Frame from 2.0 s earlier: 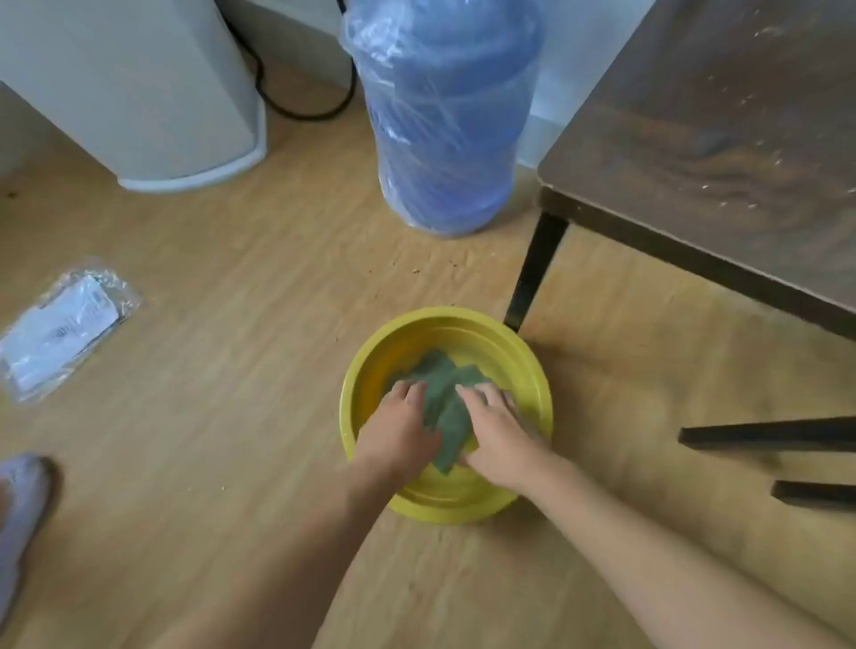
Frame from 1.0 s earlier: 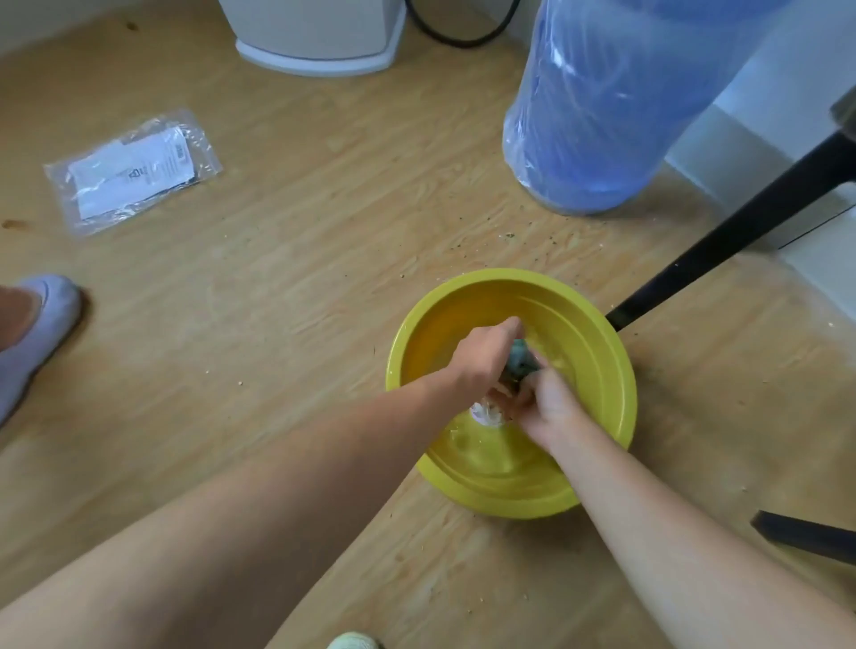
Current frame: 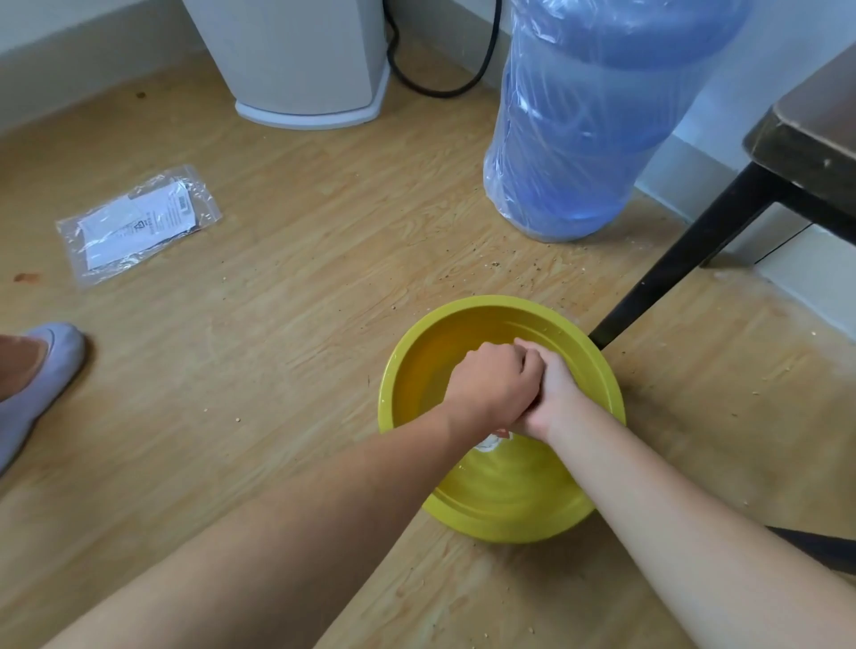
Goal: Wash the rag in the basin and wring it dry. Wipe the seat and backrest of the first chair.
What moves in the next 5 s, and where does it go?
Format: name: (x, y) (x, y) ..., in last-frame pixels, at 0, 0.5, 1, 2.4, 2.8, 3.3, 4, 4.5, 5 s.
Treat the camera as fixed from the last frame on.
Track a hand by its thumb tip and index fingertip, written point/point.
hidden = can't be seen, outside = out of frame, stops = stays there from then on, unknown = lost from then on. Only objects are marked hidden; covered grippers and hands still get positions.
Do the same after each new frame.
green rag: hidden hidden (525, 365) outside outside outside outside outside outside
left hand: (530, 347)/(519, 385) (532, 347)/(507, 392) (516, 338)/(516, 359) (836, 93)/(853, 76) (845, 90)/(845, 68) (843, 90)/(810, 95) (852, 73)/(819, 82) (839, 94)/(797, 103) (841, 105)/(805, 112)
right hand: (517, 339)/(485, 353) (519, 359)/(514, 360) (524, 336)/(501, 347) outside outside outside outside outside outside

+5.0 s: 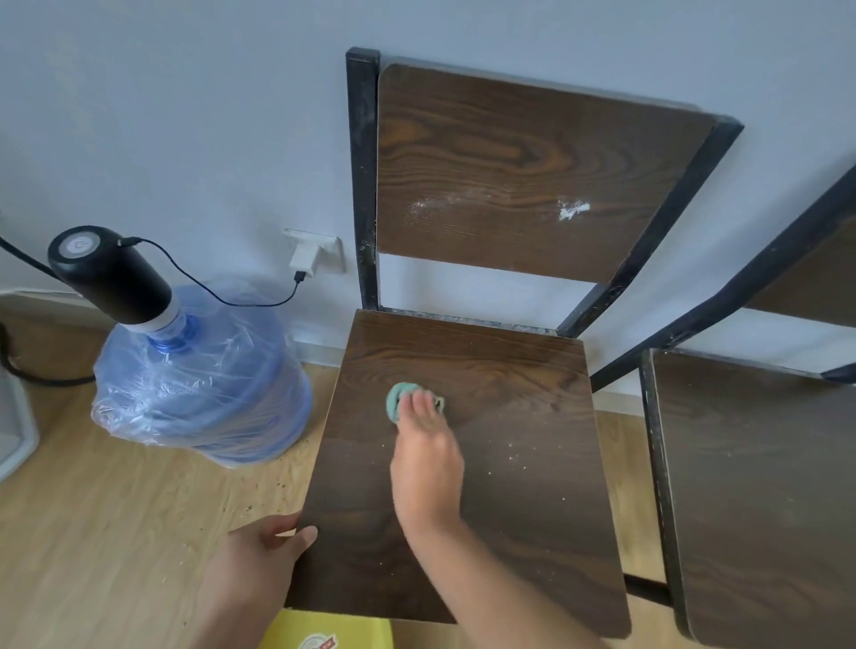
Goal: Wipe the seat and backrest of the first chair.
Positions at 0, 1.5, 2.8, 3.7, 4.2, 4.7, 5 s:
green rag: (404, 400) (579, 487) (357, 538) hidden hidden hidden (422, 224)
left hand: (319, 527)/(312, 519) (240, 581)/(271, 563) (286, 589)/(286, 558) unknown
right hand: (403, 446)/(404, 398) (587, 543)/(587, 496) (365, 593)/(357, 548) unknown

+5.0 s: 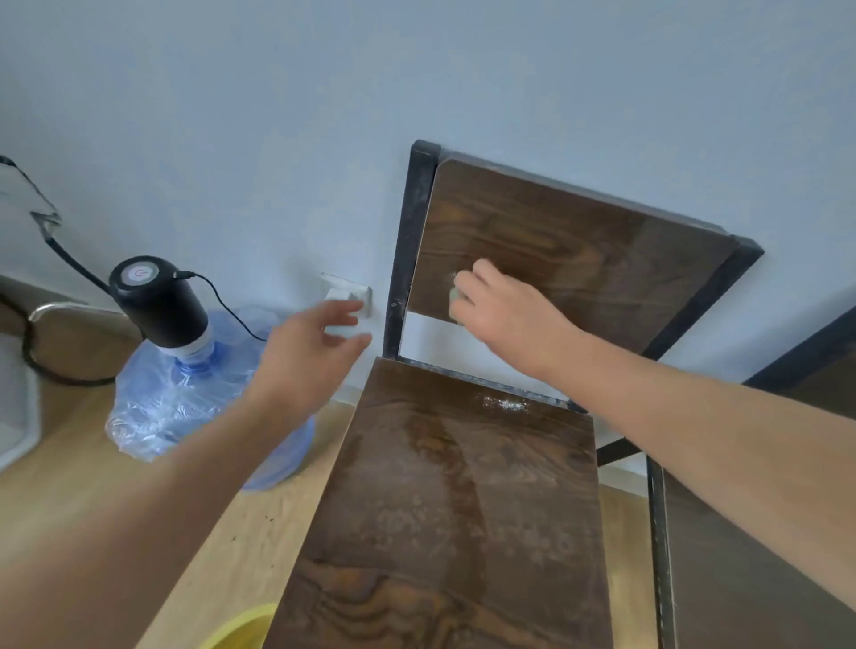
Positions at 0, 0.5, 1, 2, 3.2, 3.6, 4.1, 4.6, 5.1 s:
green rag: (455, 293) (506, 247) (518, 256) (415, 373) (525, 388) (459, 372) (391, 380) (586, 437) (558, 475)
left hand: (370, 330)/(367, 304) (392, 183)/(441, 138) (386, 196)/(440, 146) (385, 200)/(440, 140) (390, 199)/(439, 136) (390, 199)/(439, 131) (392, 200)/(438, 132) (387, 203)/(436, 144) (390, 202)/(423, 160)
right hand: (497, 305)/(477, 305) (539, 254)/(529, 258) (552, 268)/(541, 263) (424, 392)/(425, 370) (547, 386)/(536, 385) (471, 375)/(468, 369) (396, 413)/(388, 393) (593, 445)/(590, 428) (561, 475)/(565, 450)

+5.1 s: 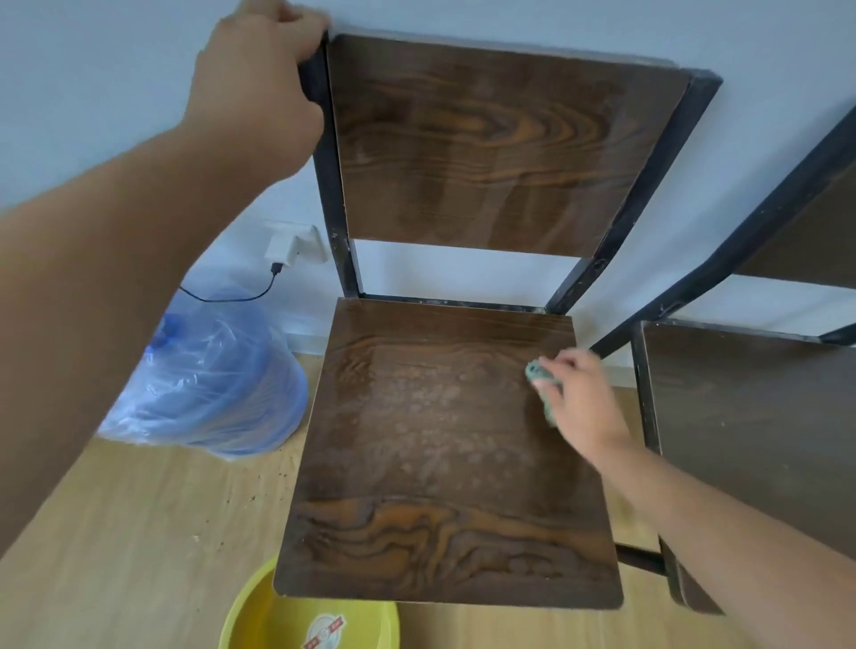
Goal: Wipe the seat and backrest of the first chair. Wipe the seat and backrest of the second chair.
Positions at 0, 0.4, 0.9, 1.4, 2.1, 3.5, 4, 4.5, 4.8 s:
green rag: (540, 379) (393, 459) (487, 454) (738, 511) (707, 533) (785, 377) outside (654, 325) (699, 391)
left hand: (277, 102)/(308, 43) (257, 373)/(289, 298) (392, 475)/(432, 435) (680, 509)/(682, 485) (677, 500)/(672, 505) (660, 415)/(672, 404) (656, 392)/(684, 389) (643, 357)/(642, 360) (635, 359)/(647, 378)
right hand: (542, 377)/(545, 353) (396, 517)/(370, 490) (469, 520)/(455, 481) (761, 577)/(736, 522) (714, 614)/(689, 553) (777, 417)/(765, 380) outside (641, 360)/(639, 319) (655, 393)/(634, 370)

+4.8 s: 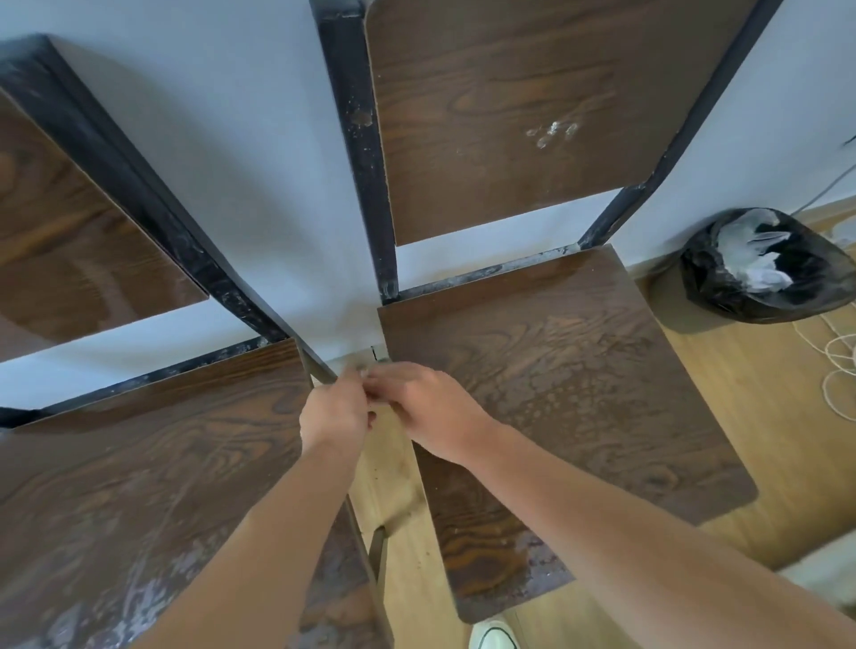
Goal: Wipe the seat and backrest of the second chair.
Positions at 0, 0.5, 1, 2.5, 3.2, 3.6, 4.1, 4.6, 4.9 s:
green rag: (446, 370) (558, 475) (491, 502) (539, 118) (521, 42) (468, 74) (601, 167) outside outside
left hand: (351, 375)/(374, 388) (398, 437)/(408, 425) (400, 459)/(412, 445) (329, 60)/(331, 67) (333, 75)/(343, 77) (335, 82)/(347, 83) (339, 78)/(345, 96) (337, 80)/(347, 83) (340, 65)/(346, 79)
right hand: (393, 397)/(363, 382) (595, 532)/(564, 487) (542, 562)/(495, 526) (527, 140)/(545, 122) (510, 64)/(536, 59) (464, 98)/(482, 95) (593, 162)/(607, 158) outside (432, 6)/outside

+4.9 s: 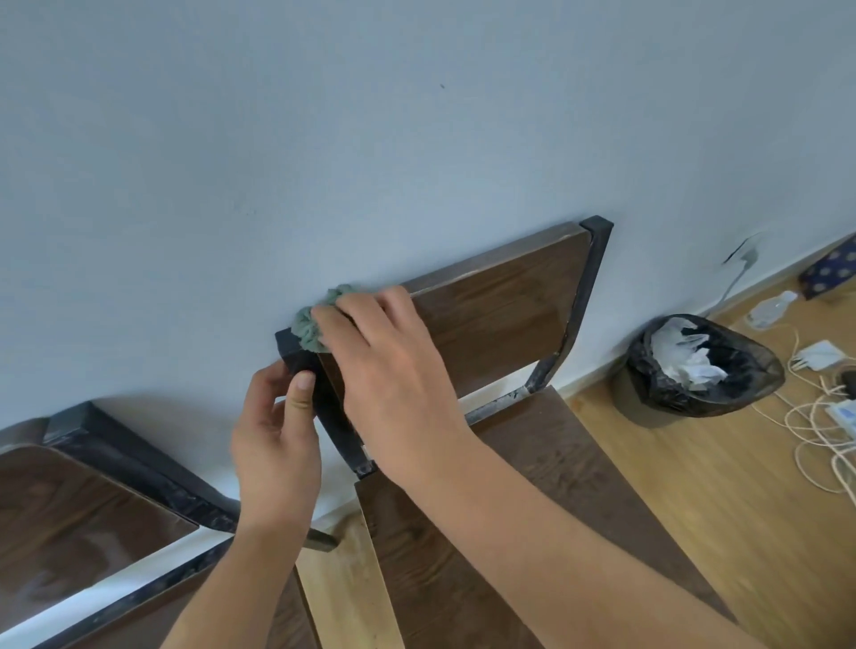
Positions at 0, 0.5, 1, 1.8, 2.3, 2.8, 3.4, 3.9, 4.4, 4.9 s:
green rag: (318, 321) (571, 293) (396, 425) (405, 445) (367, 483) (395, 458) (548, 374) (450, 391) (305, 535) outside
left hand: (297, 368)/(304, 359) (299, 374)/(304, 360) (298, 370)/(307, 367) (299, 371)/(304, 365) (301, 368)/(308, 368) (299, 372)/(304, 369) (301, 373)/(306, 370) (300, 371)/(306, 365) (300, 418)/(292, 393) outside
right hand: (354, 345)/(336, 316) (569, 294)/(578, 288) (388, 436)/(394, 425) (411, 432)/(414, 427) (379, 472)/(376, 465) (403, 439)/(408, 437) (556, 361)/(566, 366) (447, 382)/(456, 373) (304, 509)/(307, 492) outside

